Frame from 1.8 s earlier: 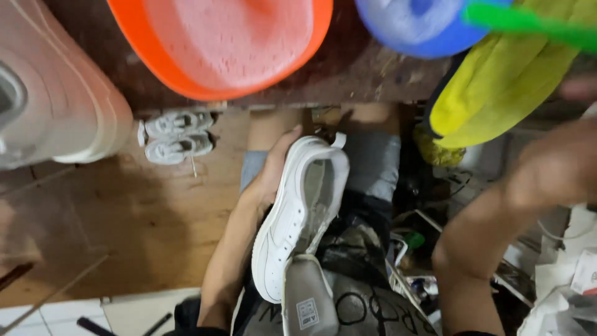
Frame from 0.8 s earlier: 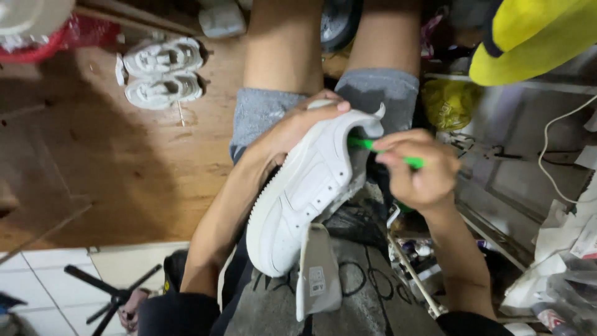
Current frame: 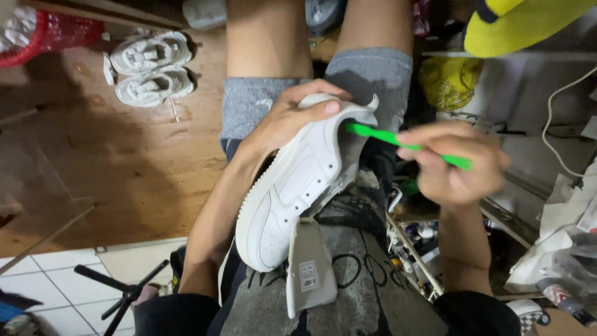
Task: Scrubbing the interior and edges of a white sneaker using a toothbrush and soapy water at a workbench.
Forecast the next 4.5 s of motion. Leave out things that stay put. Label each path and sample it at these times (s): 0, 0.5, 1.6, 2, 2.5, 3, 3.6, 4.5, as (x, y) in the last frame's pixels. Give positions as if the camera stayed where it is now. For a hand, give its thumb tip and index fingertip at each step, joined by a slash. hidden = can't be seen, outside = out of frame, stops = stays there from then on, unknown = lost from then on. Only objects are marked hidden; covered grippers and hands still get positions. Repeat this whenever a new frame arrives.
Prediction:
green toothbrush: (409, 145) (394, 143) (426, 144) (407, 150) (424, 152) (416, 161) (424, 158) outside
left hand: (344, 107)/(348, 95) (346, 119)/(348, 108) (345, 124)/(349, 111) (348, 127)/(352, 113) (340, 124)/(349, 113) (339, 119)/(340, 97) (341, 123)/(346, 95) (332, 109)/(338, 101)
right hand: (416, 148)/(414, 153) (397, 142)/(390, 154) (464, 130)/(443, 132) (432, 143)/(423, 143) (455, 140)/(426, 148) (442, 152)/(439, 149) (455, 152)/(441, 152) unknown

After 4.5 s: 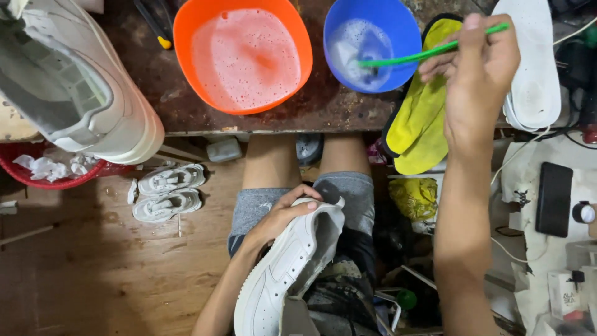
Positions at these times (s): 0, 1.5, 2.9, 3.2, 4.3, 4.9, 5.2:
white sneaker: (287, 273) (287, 263) (283, 253) (285, 260) stops
green toothbrush: (434, 51) (366, 227) (362, 245) (366, 236) stops
left hand: (315, 204)/(319, 200) (318, 211)/(316, 203) (291, 207)/(309, 196) (311, 208)/(313, 200) (319, 213)/(318, 202) (319, 213)/(319, 203) (314, 214)/(316, 202)
right hand: (472, 20)/(464, 34) (373, 215)/(371, 222) (392, 237)/(387, 241) (380, 229)/(380, 229) (373, 225)/(372, 220) (376, 226)/(378, 231) (373, 230)/(378, 228)

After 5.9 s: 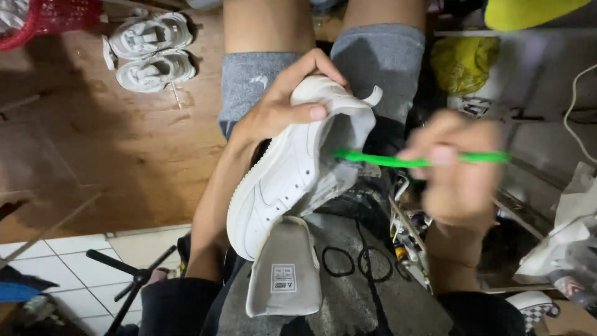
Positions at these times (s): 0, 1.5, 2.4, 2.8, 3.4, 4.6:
white sneaker: (293, 173) (279, 173) (284, 170) (283, 169) (283, 171) (281, 174)
green toothbrush: (420, 161) (476, 127) (410, 122) (427, 98) (458, 62) (402, 58)
left hand: (326, 111)/(341, 83) (288, 80)/(325, 89) (336, 98)/(349, 108) (336, 95)/(355, 108) (342, 93)/(310, 110) (348, 97)/(329, 117)
right hand: (438, 144)/(413, 155) (553, 113)/(521, 108) (439, 108)/(423, 108) (434, 94)/(462, 76) (453, 58)/(450, 55) (392, 51)/(387, 64)

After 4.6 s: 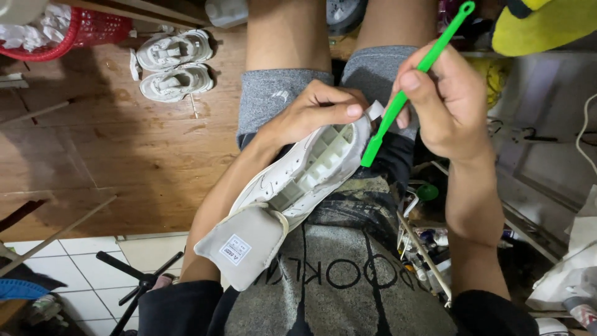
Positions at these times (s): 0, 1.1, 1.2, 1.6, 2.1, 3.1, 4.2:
green toothbrush: (414, 79) (444, 60) (409, 82) (449, 60) (454, 60) (454, 68) (441, 80)
left hand: (362, 113)/(343, 130) (365, 115)/(341, 132) (365, 116)/(349, 137) (364, 114)/(336, 130) (363, 115)/(342, 132) (363, 114)/(352, 136) (358, 120)/(377, 120)
right hand: (405, 73)/(400, 84) (452, 36)/(444, 47) (398, 80)/(394, 90) (449, 44)/(446, 51) (451, 44)/(447, 57) (444, 52)/(440, 60) (436, 72)/(424, 81)

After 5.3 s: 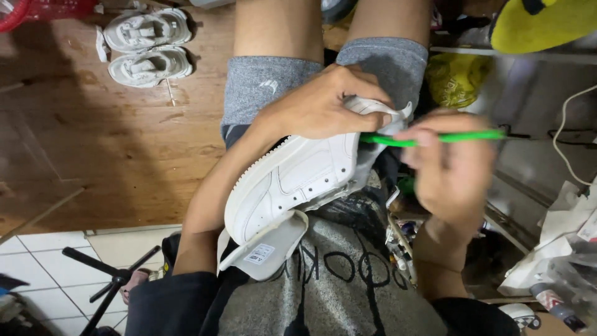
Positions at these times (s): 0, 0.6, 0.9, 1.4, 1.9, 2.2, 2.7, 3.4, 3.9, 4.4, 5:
green toothbrush: (429, 139) (423, 160) (403, 157) (420, 156) (406, 160) (430, 159) (435, 152) (426, 150) (446, 160) (435, 168) (406, 161)
left hand: (381, 120)/(397, 114) (383, 120)/(397, 114) (383, 119)/(395, 117) (383, 123)/(391, 118) (388, 125)/(395, 118) (388, 123)/(398, 117) (387, 123)/(394, 121) (386, 116)/(393, 121) (381, 121)/(390, 115) (385, 116)/(391, 107) (372, 103)/(383, 100)
right hand: (427, 128)/(415, 130) (413, 144)/(424, 141) (388, 154)/(403, 146) (403, 148)/(414, 157) (386, 155)/(393, 164) (413, 150)/(423, 167) (415, 142)/(430, 161) (408, 149)/(421, 146) (450, 148)/(469, 155) (415, 156)/(436, 160) (406, 160)/(426, 163)

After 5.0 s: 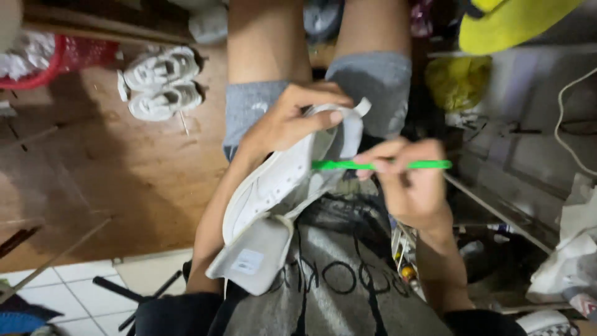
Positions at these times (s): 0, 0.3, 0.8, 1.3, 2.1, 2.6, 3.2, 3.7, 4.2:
green toothbrush: (381, 165) (410, 146) (431, 154) (415, 161) (373, 170) (397, 167) (392, 176) (384, 175) (375, 161)
left hand: (344, 115)/(356, 112) (333, 110)/(350, 104) (331, 112)/(350, 106) (347, 120)/(362, 114) (360, 126)/(371, 126) (345, 121)/(360, 115) (358, 129)/(365, 117) (349, 128)/(357, 120) (343, 121)/(347, 117)
right hand: (380, 164)/(399, 165) (419, 138)/(440, 144) (444, 142)/(456, 149) (416, 148)/(437, 151) (352, 175)/(367, 166) (393, 161)/(413, 163) (368, 175)/(391, 170) (360, 174)/(383, 169) (351, 162)/(365, 163)

